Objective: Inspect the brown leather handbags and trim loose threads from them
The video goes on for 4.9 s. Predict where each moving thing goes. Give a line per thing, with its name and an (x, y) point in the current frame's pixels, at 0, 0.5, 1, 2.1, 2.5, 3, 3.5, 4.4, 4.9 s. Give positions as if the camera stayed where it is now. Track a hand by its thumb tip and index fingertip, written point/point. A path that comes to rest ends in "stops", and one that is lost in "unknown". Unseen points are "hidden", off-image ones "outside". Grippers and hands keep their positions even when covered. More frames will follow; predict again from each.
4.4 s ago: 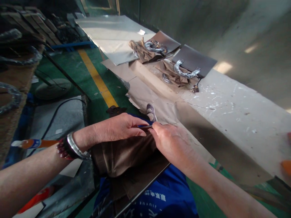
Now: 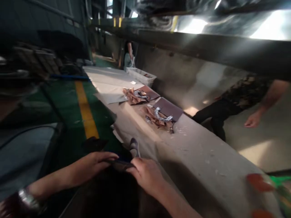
brown leather handbag: (121, 194) (112, 208) (111, 201) outside outside outside outside outside outside
right hand: (127, 170)/(131, 171) (126, 163)/(130, 166) (127, 157)/(128, 152) (125, 176)/(127, 179) (124, 177)/(121, 174) (120, 177)/(125, 181) (119, 180)/(124, 186) (119, 186)/(123, 192) (134, 170)/(132, 178)

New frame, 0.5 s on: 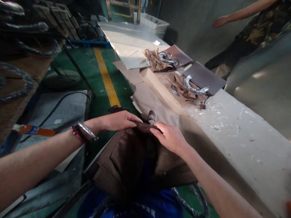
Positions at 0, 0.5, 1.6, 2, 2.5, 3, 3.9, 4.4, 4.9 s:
brown leather handbag: (141, 160) (139, 155) (138, 177) (138, 179) (135, 181) (131, 194) (137, 201) (144, 198) (143, 198)
left hand: (137, 128)/(146, 127) (140, 128)/(147, 126) (135, 146)/(141, 144) (136, 144)/(142, 145) (137, 144)/(143, 146) (135, 152)/(140, 151) (147, 154)/(140, 158) (154, 148)/(142, 152) (154, 146)/(140, 149)
right hand: (152, 129)/(155, 133) (152, 124)/(152, 120) (152, 140)/(153, 142) (152, 140)/(148, 137) (148, 140)/(153, 144) (147, 142)/(152, 148) (149, 147)/(152, 152) (165, 137)/(161, 143) (165, 146)/(164, 151)

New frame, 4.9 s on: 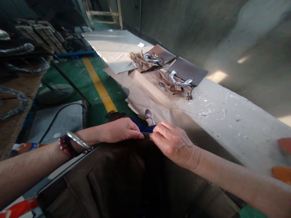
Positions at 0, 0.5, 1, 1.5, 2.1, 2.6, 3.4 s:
brown leather handbag: (139, 180) (133, 183) (134, 184) (134, 183) (138, 185) (137, 182) (138, 177)
left hand: (144, 137)/(133, 142) (142, 137)/(136, 145) (143, 137)/(137, 145) (142, 137)/(138, 144) (143, 141)/(141, 147) (146, 141)/(146, 142) (149, 142)/(150, 143)
right hand: (154, 135)/(155, 140) (154, 136)/(153, 140) (153, 138)/(154, 146) (154, 139)/(153, 146) (150, 137)/(158, 140) (149, 136)/(152, 143) (153, 138)/(156, 145)

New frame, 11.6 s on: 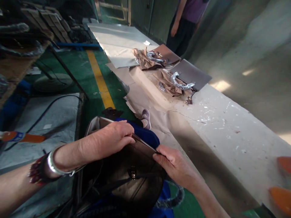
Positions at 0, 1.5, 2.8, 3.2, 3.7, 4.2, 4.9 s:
brown leather handbag: (122, 167) (121, 170) (121, 168) (126, 151) (123, 154) (125, 168) (122, 170)
left hand: (131, 138)/(131, 141) (134, 142)/(134, 147) (133, 138)/(132, 140) (135, 145)/(135, 144) (135, 150)/(138, 153) (137, 150)/(136, 159) (138, 142)/(139, 145)
right hand: (154, 154)/(162, 164) (146, 150)/(150, 153) (144, 150)/(152, 155) (146, 149)/(152, 154) (142, 157)/(151, 153) (144, 154)/(152, 156) (145, 153)/(154, 159)

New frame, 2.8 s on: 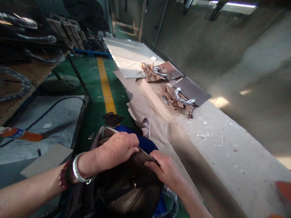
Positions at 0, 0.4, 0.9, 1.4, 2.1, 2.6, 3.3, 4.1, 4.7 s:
brown leather handbag: (122, 179) (128, 161) (125, 163) (127, 178) (124, 181) (122, 181) (123, 180) (115, 182) (115, 185)
left hand: (136, 148)/(135, 150) (138, 155)/(137, 155) (137, 160)/(139, 163) (140, 161)/(138, 170) (141, 153)/(141, 156) (140, 151)/(137, 152) (135, 152)/(134, 154) (129, 146)/(123, 150) (128, 147)/(125, 151)
right hand: (146, 162)/(153, 167) (147, 160)/(153, 166) (143, 169)/(152, 165) (146, 166)/(153, 169) (147, 164)/(155, 172) (158, 167)/(162, 173) (143, 161)/(151, 168) (144, 162)/(155, 170) (130, 159)/(139, 159)

